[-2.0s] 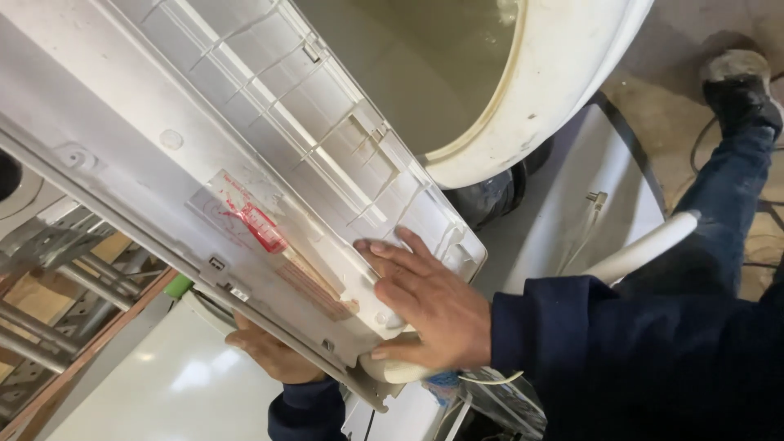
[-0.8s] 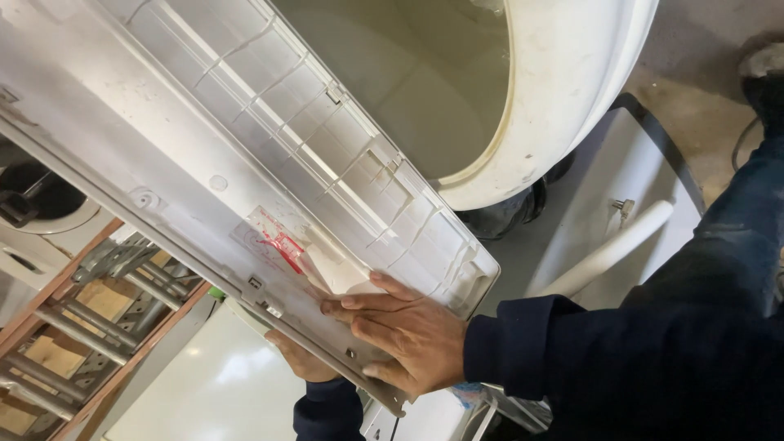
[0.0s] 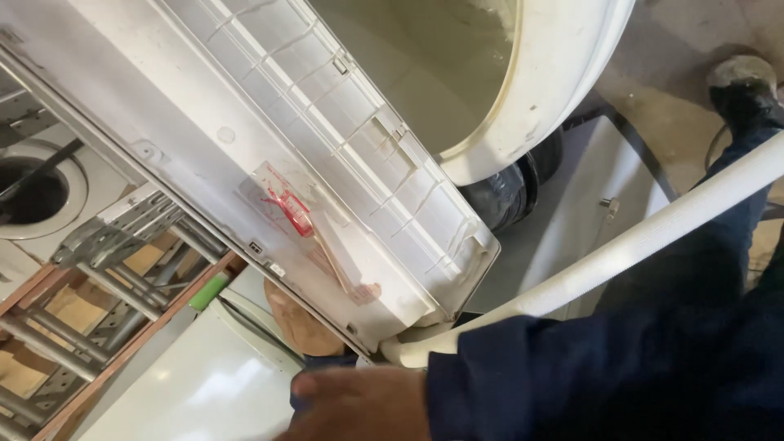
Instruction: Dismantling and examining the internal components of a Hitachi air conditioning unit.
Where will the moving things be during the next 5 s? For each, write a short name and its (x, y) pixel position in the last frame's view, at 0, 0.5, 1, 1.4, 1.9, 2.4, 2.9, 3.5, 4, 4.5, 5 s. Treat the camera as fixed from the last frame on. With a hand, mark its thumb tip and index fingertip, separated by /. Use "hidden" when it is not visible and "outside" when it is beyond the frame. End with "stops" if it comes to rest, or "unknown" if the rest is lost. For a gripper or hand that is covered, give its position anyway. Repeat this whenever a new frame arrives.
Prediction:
white Hitachi air conditioner unit: (245, 147) (233, 147) (226, 173) (226, 191) (220, 194) (221, 173) (220, 176) (240, 152) (239, 45) stops
left hand: (353, 298)/(262, 297) (347, 292)/(274, 287) (303, 327)/(249, 339) (307, 345)/(240, 349) (279, 340)/(253, 327) (222, 375)/(198, 330) (210, 366)/(205, 287) (217, 343)/(226, 270) (314, 344)/(305, 316) (273, 350)/(248, 337) (101, 401)/(123, 363)
right hand: (318, 436)/(290, 418) outside/(259, 417) (390, 440)/(372, 432) (442, 372)/(441, 357) (452, 365)/(449, 354) (463, 350)/(460, 339) (464, 372)/(463, 362) (532, 308)/(526, 287) (459, 321)/(438, 278) (266, 288)/(230, 237) (129, 151)/(20, 120)

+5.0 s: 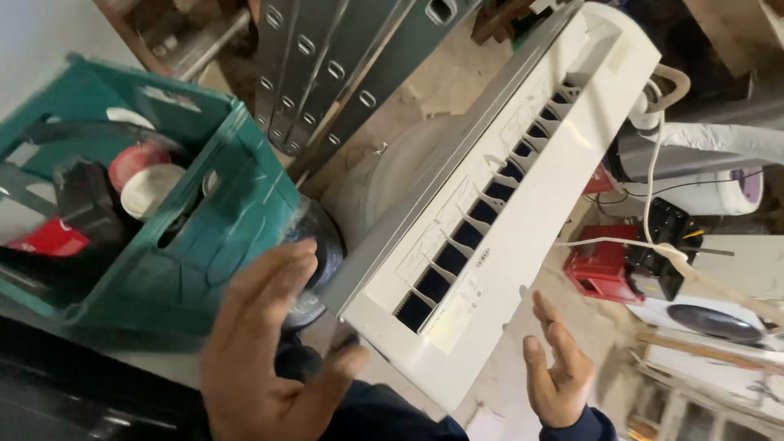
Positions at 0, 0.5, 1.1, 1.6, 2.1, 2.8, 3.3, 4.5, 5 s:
white Hitachi air conditioner unit: (496, 202) (496, 202) (502, 192) (519, 168) (526, 156) (537, 156) (528, 192) (510, 202) (510, 196)
left hand: (350, 338)/(300, 265) (344, 305)/(293, 260) (375, 243)/(369, 265) (413, 245)/(371, 237) (411, 187)/(381, 188) (376, 176)/(336, 185) (275, 287)/(275, 293) (375, 299)/(378, 285) (370, 316)/(369, 288)
right hand: (528, 343)/(548, 314) (548, 308)/(564, 275) (505, 307)/(527, 269) (524, 271)/(525, 242) (527, 239)/(526, 222) (501, 259)/(549, 197) (434, 269)/(452, 206) (398, 259)/(423, 195) (402, 248)/(422, 185)

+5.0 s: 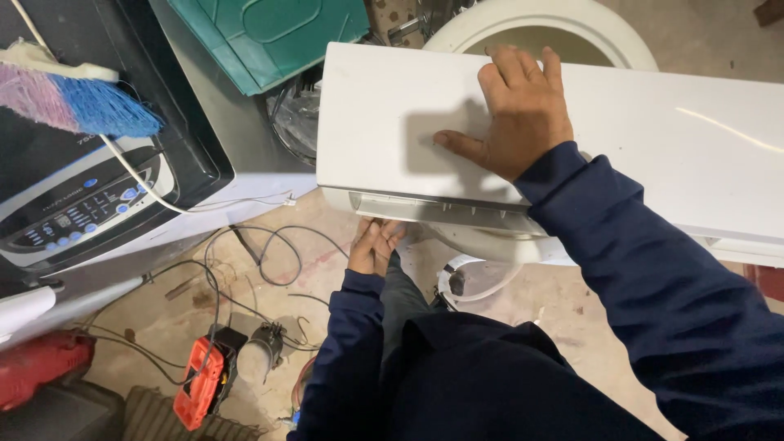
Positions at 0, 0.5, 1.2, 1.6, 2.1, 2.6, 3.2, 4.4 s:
white Hitachi air conditioner unit: (570, 153) (574, 137) (620, 164) (656, 213) (625, 237) (625, 206) (667, 207) (688, 194)
left hand: (371, 223)/(380, 201) (371, 218)/(354, 213) (365, 227)/(323, 157) (416, 246)/(448, 199) (451, 255)/(478, 181) (454, 245)/(488, 186) (489, 216)/(527, 125) (547, 180)/(532, 118)
right hand: (440, 140)/(491, 76) (443, 119)/(497, 55) (510, 241)/(506, 167) (692, 296)/(744, 270) (711, 338)/(666, 294) (754, 296)/(685, 253) outside/(783, 266) outside

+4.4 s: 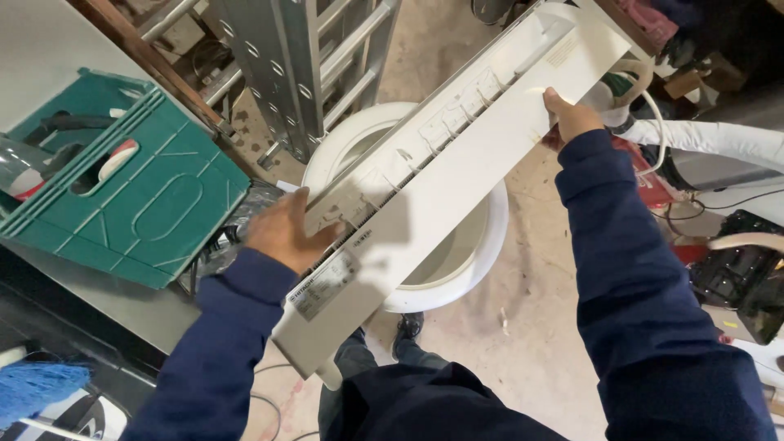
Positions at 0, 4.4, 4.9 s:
white Hitachi air conditioner unit: (447, 184) (515, 109) (478, 181)
red and yellow screwdriver: hidden (608, 110) (499, 360)
left hand: (342, 235)/(308, 194) (436, 288)/(425, 181) (456, 256)/(425, 169)
right hand: (550, 87)/(545, 109) (669, 127)/(644, 132) (550, 345)/(524, 331)

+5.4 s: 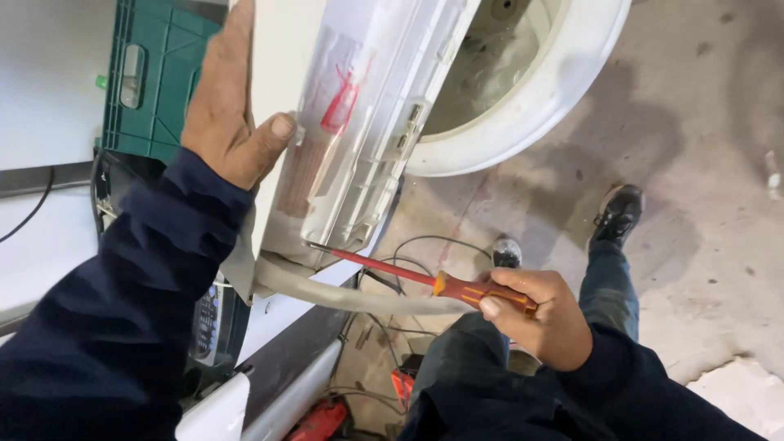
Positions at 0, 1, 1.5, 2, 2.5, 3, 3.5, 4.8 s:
white Hitachi air conditioner unit: (355, 104) (373, 113) (296, 85) (331, 102) (377, 124) (368, 113) (367, 83) (379, 66)
red and yellow screwdriver: (431, 282) (421, 284) (418, 280) (411, 274) (410, 284) (420, 271) (426, 340) hidden
left hand: (291, 128)/(244, 8) (283, 140)/(251, 18) (208, 195)/(211, 152) (245, 210)/(229, 135) (303, 249)/(248, 120) (298, 212)/(250, 104) (314, 202)/(240, 91) (283, 214)/(247, 114)
right hand: (489, 307)/(483, 292) (462, 309)/(466, 299) (454, 306)/(461, 293) (445, 296)/(464, 283) (444, 310)/(461, 290) (445, 301)/(458, 279) (434, 385)/(451, 370) outside/(356, 432)

